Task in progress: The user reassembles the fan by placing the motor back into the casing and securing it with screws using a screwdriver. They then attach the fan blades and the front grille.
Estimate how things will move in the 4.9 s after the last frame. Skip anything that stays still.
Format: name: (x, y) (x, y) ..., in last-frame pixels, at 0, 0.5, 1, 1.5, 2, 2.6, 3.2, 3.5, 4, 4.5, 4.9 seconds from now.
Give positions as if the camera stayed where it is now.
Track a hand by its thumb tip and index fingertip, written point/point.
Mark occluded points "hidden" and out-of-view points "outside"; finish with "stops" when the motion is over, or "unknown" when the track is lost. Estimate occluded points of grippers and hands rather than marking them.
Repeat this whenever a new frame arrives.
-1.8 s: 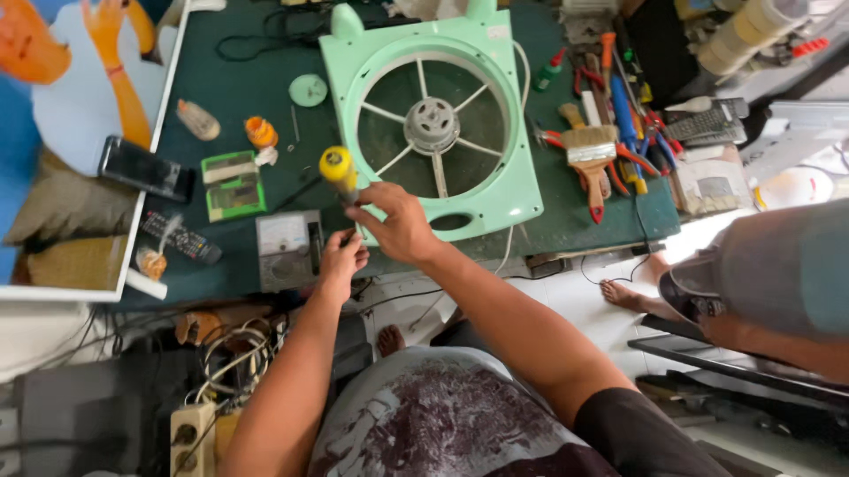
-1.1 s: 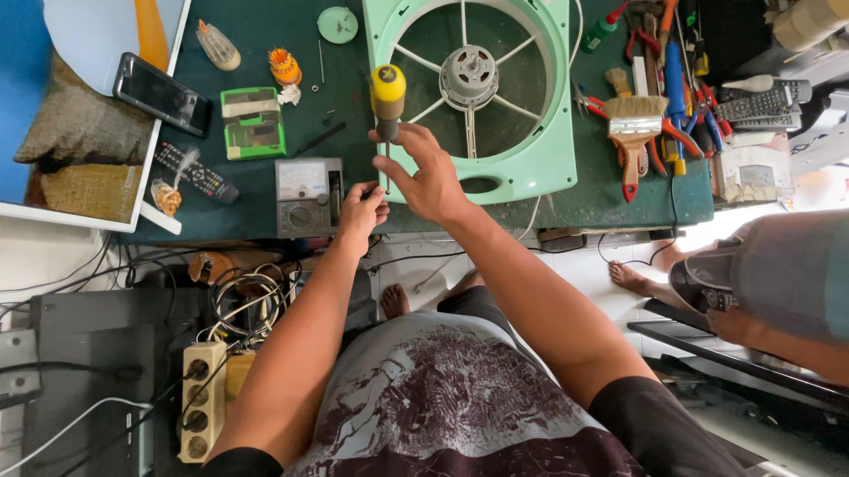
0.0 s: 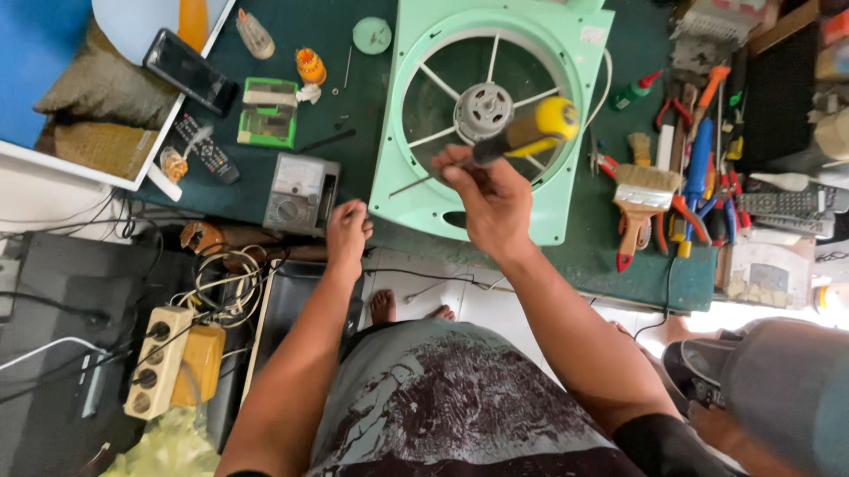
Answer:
mint green fan casing with motor: (486, 114) (486, 114) (486, 114) (487, 108) (487, 115) (489, 116) (488, 115) (492, 114) (486, 105) (486, 95) (487, 91)
long screwdriver with yellow and black handle: (494, 148) (605, 212) (631, 284) (615, 310) (634, 340) (660, 373) (675, 400) (677, 399) (661, 273) (691, 277) (756, 267)
wide paintbrush with red-tipped wooden handle: (641, 204) (641, 204) (641, 204) (641, 204) (641, 204) (641, 204) (641, 204) (641, 204) (621, 240) (680, 237) (678, 173)
left hand: (363, 205)/(361, 204) (396, 193)/(396, 185) (350, 113)/(340, 107) (399, 171)/(379, 168) (359, 170)/(351, 176) (431, 220)/(437, 230) (423, 216)/(420, 211) (398, 199)/(396, 197) (367, 160)/(350, 154) (371, 135)/(357, 139) (444, 159)/(391, 171)
right hand: (447, 176)/(449, 157) (547, 216)/(558, 202) (588, 278)/(607, 270) (579, 295)/(593, 293) (599, 328)/(612, 326) (627, 369)/(638, 362) (644, 390)/(648, 384) (655, 390)/(657, 384) (607, 288)/(639, 289) (664, 276)/(676, 284) (762, 270)/(763, 264)

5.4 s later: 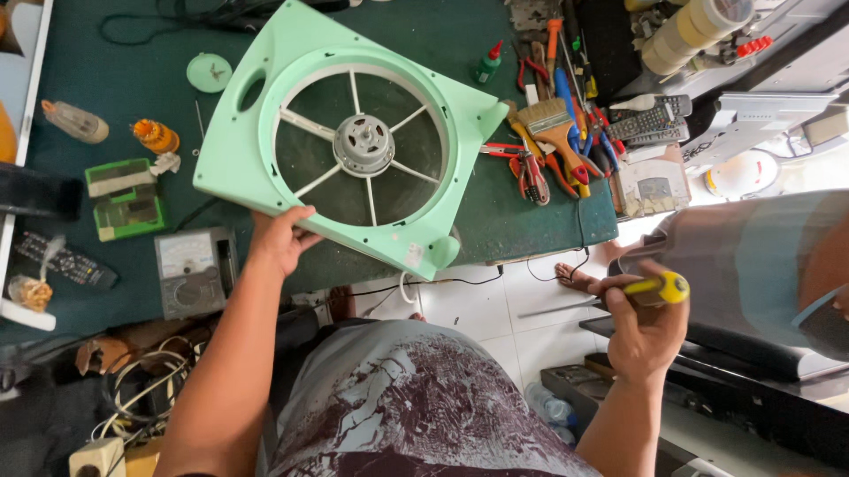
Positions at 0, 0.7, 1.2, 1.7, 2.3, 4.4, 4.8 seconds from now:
mint green fan casing with motor: (358, 144) (356, 140) (367, 141) (369, 145) (379, 129) stops
long screwdriver with yellow and black handle: (617, 295) (624, 313) (560, 315) (468, 264) (349, 232) (269, 193) (233, 214)
left hand: (316, 207)/(264, 198) (354, 258)/(304, 216) (334, 257)/(275, 201) (330, 264)/(275, 204) (328, 258)/(274, 197) (309, 211)/(314, 180) (293, 243)/(289, 248)
right hand: (612, 296)/(642, 272) (710, 343)/(663, 321) (685, 382)/(616, 331) (560, 300)/(517, 275) (389, 244)/(371, 257) (258, 221)/(245, 162) (222, 216)/(213, 201)

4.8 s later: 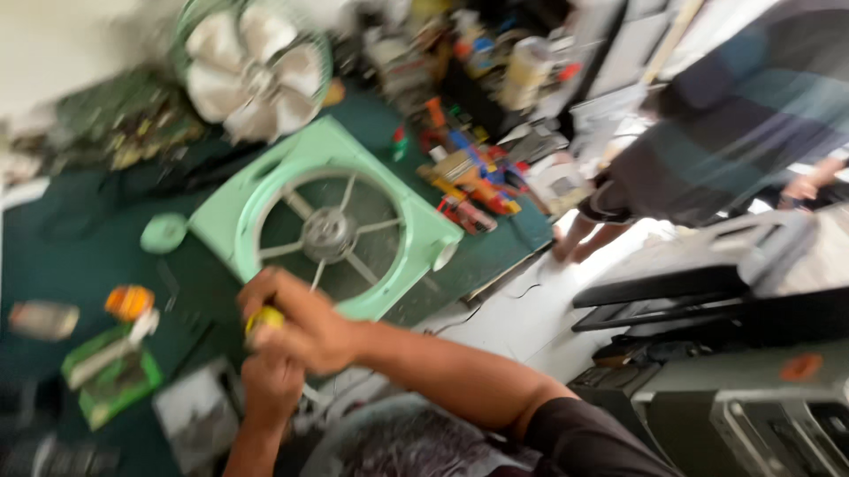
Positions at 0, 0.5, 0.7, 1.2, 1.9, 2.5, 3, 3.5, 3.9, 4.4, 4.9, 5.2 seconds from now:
long screwdriver with yellow and black handle: (267, 326) (283, 308) (290, 304) (286, 302) (292, 288) hidden hidden (280, 313) (308, 307) (327, 293) (338, 293) (339, 293)
left hand: (298, 350)/(295, 358) (346, 326)/(327, 324) (329, 328)/(330, 318) (330, 337)/(338, 334) (336, 327)/(327, 331) (277, 287)/(280, 290) unknown
right hand: (261, 328)/(246, 322) (290, 288)/(266, 289) (287, 263)/(266, 303) (283, 304)/(277, 282) (256, 325)/(308, 267) (286, 316)/(275, 289) (304, 305)/(258, 286) (317, 341)/(302, 326) (320, 343)/(316, 323) (326, 336)/(316, 314) (321, 325)/(318, 318) (319, 326)/(317, 317)

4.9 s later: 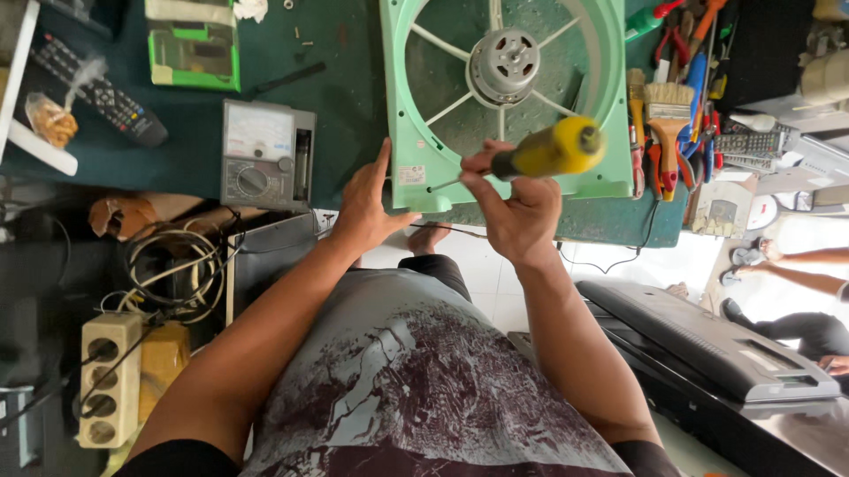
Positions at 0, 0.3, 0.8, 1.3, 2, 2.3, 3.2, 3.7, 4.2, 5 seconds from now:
long screwdriver with yellow and black handle: (511, 163) (518, 168) (516, 192) (512, 181) (527, 216) (554, 217) (537, 207) (534, 180) (519, 181) (525, 191)
left hand: (418, 224)/(387, 147) (421, 226)/(389, 149) (415, 238)/(387, 152) (428, 204)/(395, 167) (413, 201)/(382, 155) (418, 195)/(386, 149) stops
right hand: (465, 182)/(469, 173) (466, 183)/(473, 173) (463, 197)/(472, 180) (477, 197)/(478, 178) (481, 214)/(489, 203) (492, 211)/(507, 195) (486, 212)/(498, 191) (481, 207)/(497, 179) (489, 199)/(492, 188) (482, 197)/(493, 179)

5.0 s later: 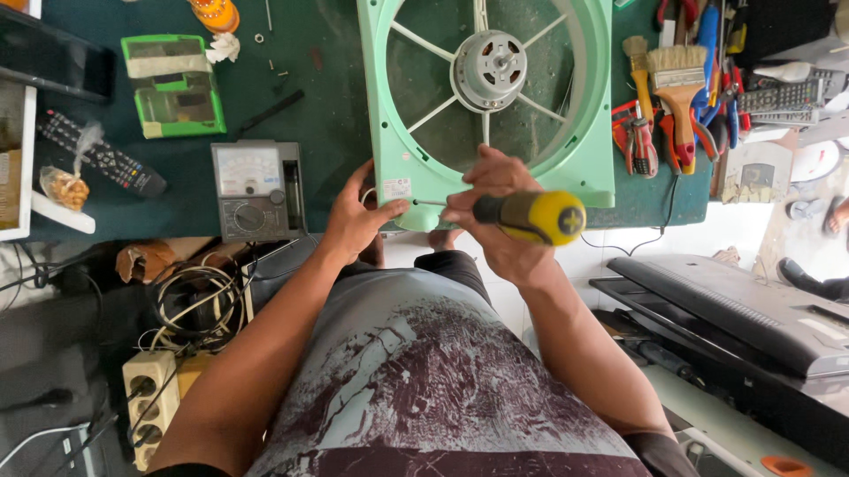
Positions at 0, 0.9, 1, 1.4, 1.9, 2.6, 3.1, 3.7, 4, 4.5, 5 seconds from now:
long screwdriver with yellow and black handle: (491, 209) (502, 222) (501, 218) (494, 199) (498, 219) (651, 146) (649, 96) (605, 134) (600, 144) (612, 169) (596, 163)
left hand: (409, 213)/(374, 170) (408, 210)/(374, 170) (407, 210)/(374, 170) (409, 211)/(375, 170) (415, 211)/(377, 165) (398, 206)/(367, 159) (327, 104)/(324, 97) (287, 72)/(286, 69) (289, 82)/(285, 84) outside (289, 90)/(285, 96)
right hand: (448, 221)/(456, 202) (446, 225)/(452, 211) (450, 222)/(456, 206) (454, 216)/(454, 189) (456, 217)/(456, 202) (591, 154)/(613, 140) (589, 105)/(612, 84) (547, 147)/(563, 125) (541, 158)/(558, 136) (559, 176)/(572, 161) (545, 173)/(557, 158)

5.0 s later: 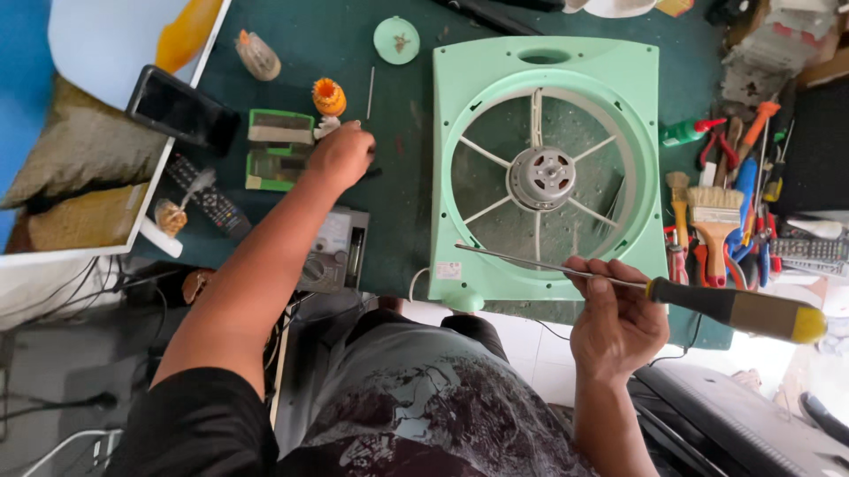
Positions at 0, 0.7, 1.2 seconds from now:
long screwdriver with yellow and black handle: (650, 288) (680, 320) (613, 268)
left hand: (373, 156)/(368, 160) (420, 75)/(410, 62) (474, 281)/(448, 244)
right hand: (601, 285)/(613, 274) (619, 301)/(636, 295) (556, 263)/(569, 254)

